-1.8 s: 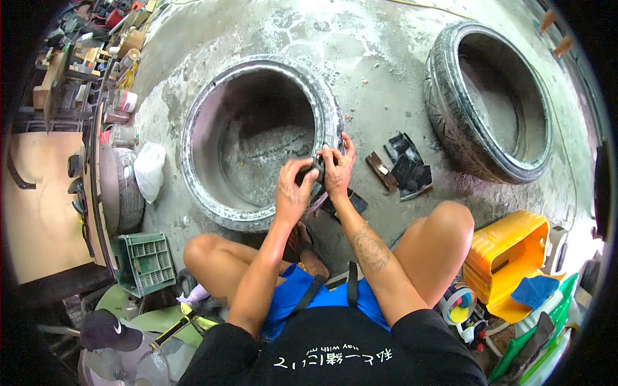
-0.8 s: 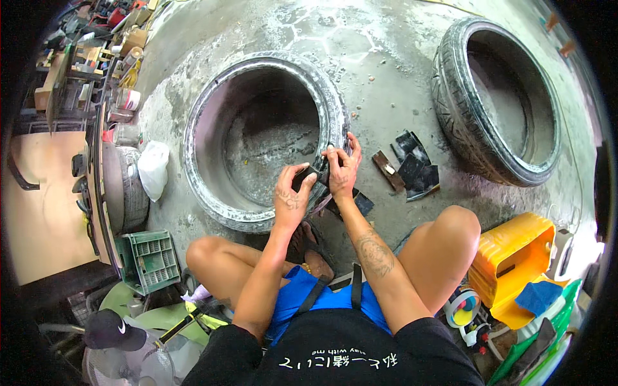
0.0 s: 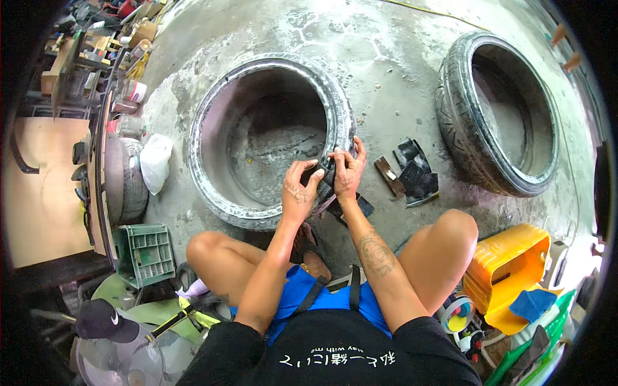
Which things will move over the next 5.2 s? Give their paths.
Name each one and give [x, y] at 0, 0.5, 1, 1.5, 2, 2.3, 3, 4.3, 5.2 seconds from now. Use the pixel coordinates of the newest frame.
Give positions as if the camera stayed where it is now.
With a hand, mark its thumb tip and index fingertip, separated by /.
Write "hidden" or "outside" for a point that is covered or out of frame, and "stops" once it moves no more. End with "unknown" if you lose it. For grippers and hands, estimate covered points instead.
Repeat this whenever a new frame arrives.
small black sanding block: [308, 175] [310, 173] [314, 182] [305, 179] [317, 182] [303, 178] [311, 172] hidden [315, 185]
left hand: [320, 173]/[314, 164] [320, 172]/[315, 163] [325, 176]/[320, 165] [319, 174]/[312, 167] [328, 180]/[321, 170] [316, 173]/[310, 165] [323, 170]/[318, 164] [320, 207]/[326, 177] [327, 182]/[323, 169]

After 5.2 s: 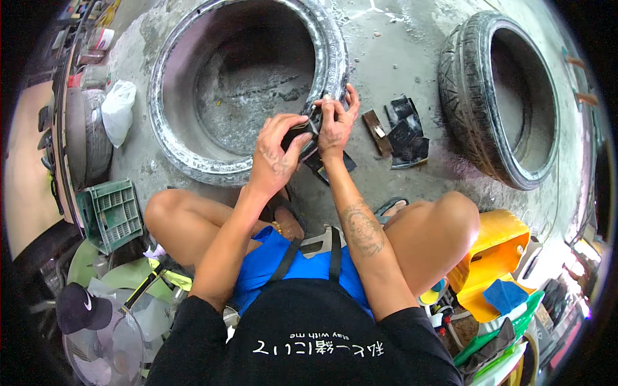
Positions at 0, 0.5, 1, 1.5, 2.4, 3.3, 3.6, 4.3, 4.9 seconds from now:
small black sanding block: [294, 136] [294, 135] [294, 128] [292, 126] [254, 140] [254, 117] [301, 195] [308, 185] [307, 186]
curved dark plastic part: [314, 125] [315, 122] [314, 120] [314, 120] [330, 131] [335, 287] [335, 284] [335, 271] [332, 272]
left hand: [308, 133]/[305, 118] [310, 133]/[306, 119] [307, 127]/[300, 115] [305, 124]/[300, 113] [265, 136]/[259, 122] [279, 124]/[259, 93] [312, 196]/[304, 177] [316, 188]/[309, 170] [315, 189]/[309, 170]
right hand: [325, 100]/[318, 101] [326, 100]/[317, 102] [326, 98]/[318, 100] [327, 98]/[318, 100] [357, 102]/[338, 115] [364, 246]/[342, 272] [361, 236]/[340, 269] [350, 219]/[337, 256] [347, 222]/[332, 254]

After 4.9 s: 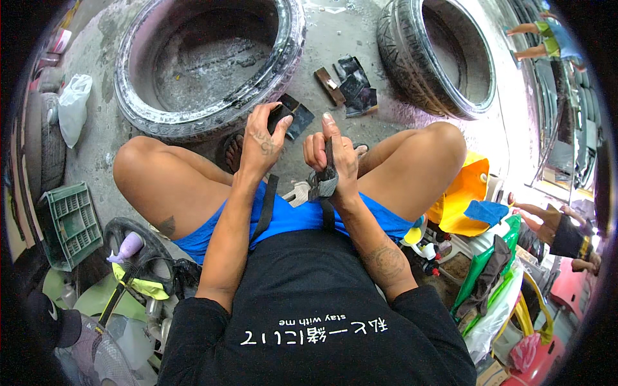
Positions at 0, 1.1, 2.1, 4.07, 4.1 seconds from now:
small black sanding block: [279, 118] [239, 90] [248, 79] [250, 75] [253, 71]
curved dark plastic part: [326, 178] [274, 85] [264, 85] [269, 80] [275, 80]
left hand: [287, 118]/[279, 104] [248, 86]/[238, 75] [255, 77]/[251, 67] [257, 77]/[253, 72] [263, 70]/[258, 65]
right hand: [331, 119]/[323, 158] [278, 55]/[280, 68] [275, 57]/[277, 65] [280, 65]/[281, 65] [290, 59]/[292, 59]

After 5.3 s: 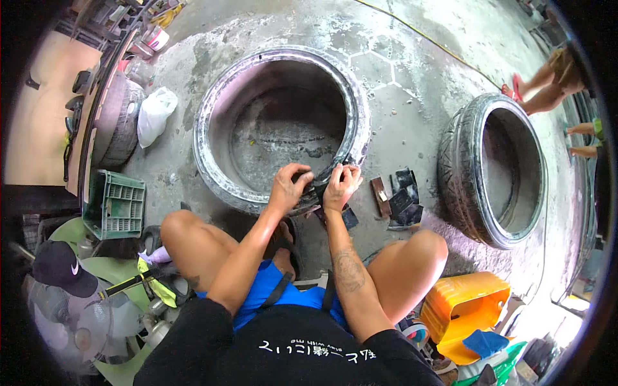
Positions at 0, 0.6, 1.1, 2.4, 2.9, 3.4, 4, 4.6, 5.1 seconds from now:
small black sanding block: [301, 178] [310, 180] [306, 177] [307, 181] [310, 180] [314, 181] [316, 183] [311, 178] [307, 177]
left hand: [312, 175]/[309, 170] [321, 180]/[318, 173] [317, 175]/[314, 168] [316, 181]/[313, 173] [321, 181]/[319, 173] [323, 182]/[320, 173] [326, 182]/[323, 173] [321, 178]/[320, 169] [322, 175]/[320, 165]

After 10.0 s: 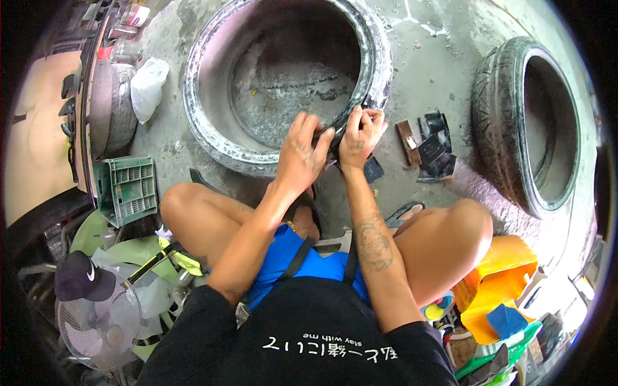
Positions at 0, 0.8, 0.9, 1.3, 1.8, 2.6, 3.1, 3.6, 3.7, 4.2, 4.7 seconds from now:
small black sanding block: [318, 134] [317, 124] [318, 137] [316, 131] [320, 137] [316, 127] [315, 122] [323, 127] [314, 116] outside [273, 26]
curved dark plastic part: [337, 138] [333, 135] [337, 139] [338, 139] [338, 139] [334, 138] [333, 135] [340, 137] [333, 137] [337, 165] hidden
left hand: [332, 125]/[321, 124] [330, 122]/[320, 120] [330, 126]/[320, 125] [328, 124]/[315, 124] [332, 127]/[320, 127] [332, 124]/[318, 122] [328, 121]/[315, 121] [333, 122]/[321, 123] [328, 112]/[316, 114] outside outside/[269, 6]
right hand: [354, 110]/[353, 114] [352, 109]/[350, 112] [355, 109]/[353, 113] [355, 110]/[353, 116] [353, 107]/[352, 110] [353, 111]/[353, 112] [350, 111]/[349, 113] [354, 109]/[353, 113] [351, 109]/[349, 114] [339, 129]/[341, 139] [296, 254]/[306, 256]

